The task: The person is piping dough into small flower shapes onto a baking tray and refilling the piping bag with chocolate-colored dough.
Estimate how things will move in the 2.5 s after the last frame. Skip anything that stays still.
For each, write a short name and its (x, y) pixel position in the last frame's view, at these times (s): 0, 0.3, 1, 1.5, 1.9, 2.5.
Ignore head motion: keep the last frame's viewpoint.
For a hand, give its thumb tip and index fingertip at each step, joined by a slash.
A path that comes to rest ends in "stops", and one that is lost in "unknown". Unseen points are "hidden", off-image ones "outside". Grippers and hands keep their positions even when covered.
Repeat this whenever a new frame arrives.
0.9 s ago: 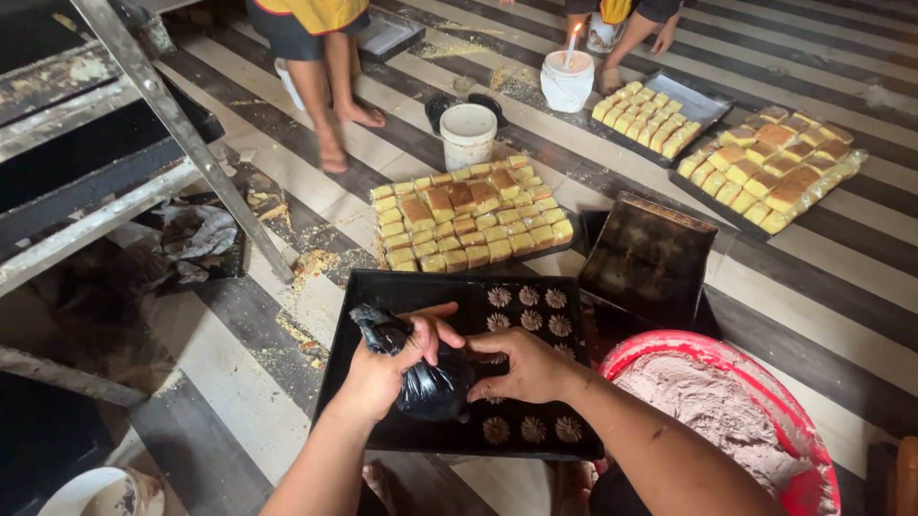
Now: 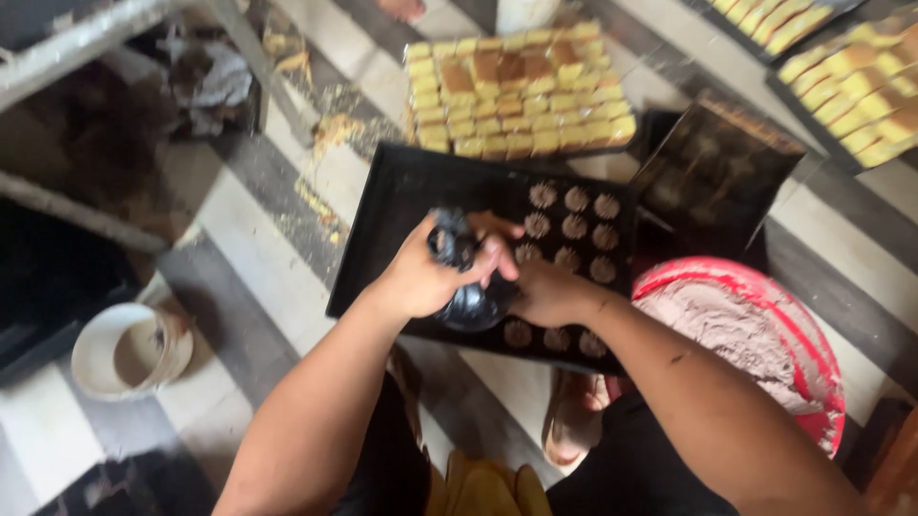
black plastic piping bag: (465, 280) (487, 279) (530, 285) (539, 271) (491, 282) (517, 276)
left hand: (502, 246)/(511, 247) (523, 251)/(527, 251) (531, 279)/(527, 261) (538, 261)/(517, 259) (499, 264)/(495, 257) (500, 269)/(496, 254)
right hand: (498, 306)/(489, 289) (504, 305)/(497, 293) (531, 301)/(526, 290) (526, 304)/(522, 294) (483, 300)/(477, 287) (476, 302)/(464, 267)

